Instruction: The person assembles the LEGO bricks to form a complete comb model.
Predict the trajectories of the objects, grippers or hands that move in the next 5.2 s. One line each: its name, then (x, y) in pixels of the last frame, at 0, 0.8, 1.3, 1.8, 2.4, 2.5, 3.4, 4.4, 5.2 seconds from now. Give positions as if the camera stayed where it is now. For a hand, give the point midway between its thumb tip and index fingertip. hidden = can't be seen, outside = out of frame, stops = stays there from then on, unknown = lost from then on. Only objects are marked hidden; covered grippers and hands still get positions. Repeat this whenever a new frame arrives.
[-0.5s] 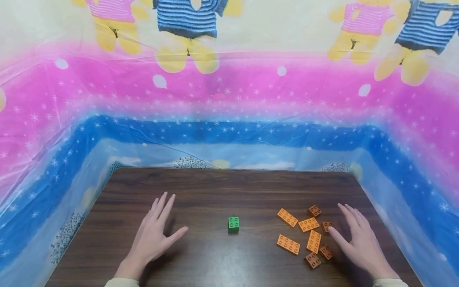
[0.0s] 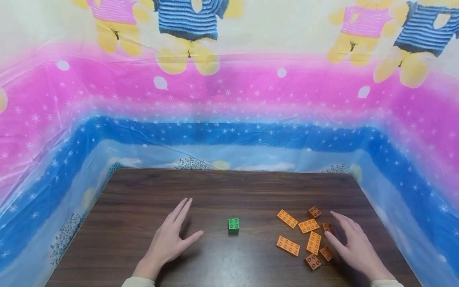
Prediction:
brown 2x2 brick: (328, 228) (328, 228) (328, 228) (328, 228) (328, 228) (328, 228) (328, 228) (329, 227) (322, 221)
left hand: (195, 211) (221, 216) (228, 218) stops

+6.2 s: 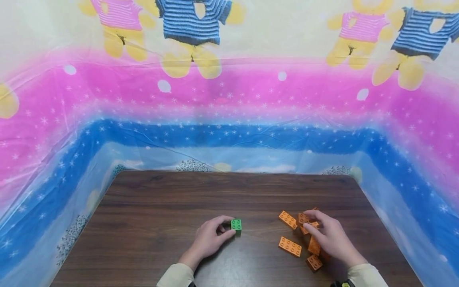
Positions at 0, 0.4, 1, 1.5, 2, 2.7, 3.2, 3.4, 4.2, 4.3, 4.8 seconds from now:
brown 2x2 brick: (303, 218) (293, 219) (278, 217) (270, 218) (261, 217) (251, 219) (248, 219) (245, 220) (238, 221) stops
right hand: (295, 215) (285, 214) (272, 213) (264, 214) (255, 214) (246, 215) (243, 215) (240, 216) (233, 217) stops

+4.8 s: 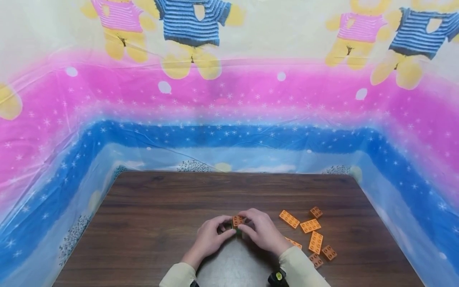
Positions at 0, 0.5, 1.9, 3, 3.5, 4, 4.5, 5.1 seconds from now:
right hand: (233, 216) (232, 217) (232, 217) (233, 217) (234, 217) (233, 217) (242, 215) (256, 211)

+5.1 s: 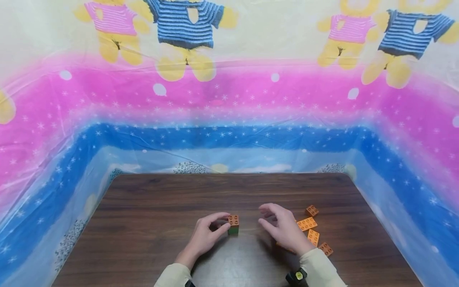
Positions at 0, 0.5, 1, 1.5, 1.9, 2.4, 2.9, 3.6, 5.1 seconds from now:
orange 2x4 plate: (285, 217) (285, 217) (285, 217) (285, 217) (285, 217) (285, 217) (282, 214) (265, 214) (240, 218)
right hand: (253, 211) (267, 209) (275, 209) (277, 215) (278, 216) (278, 215) (273, 211) (258, 211) (234, 215)

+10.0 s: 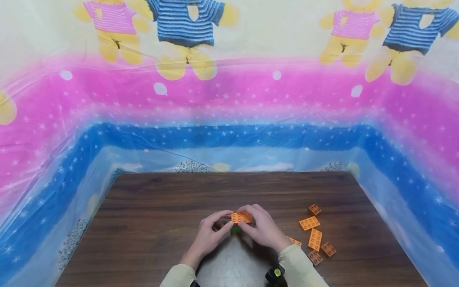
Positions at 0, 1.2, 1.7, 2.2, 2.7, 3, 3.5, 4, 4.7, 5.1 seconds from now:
brown 2x2 brick: (316, 257) (316, 257) (316, 257) (316, 257) (316, 257) (316, 257) (316, 257) (311, 262) (305, 257) (297, 250)
right hand: (233, 215) (242, 214) (260, 221) (279, 234) (290, 245) (292, 249) (296, 255) (297, 258) (293, 252) (286, 243)

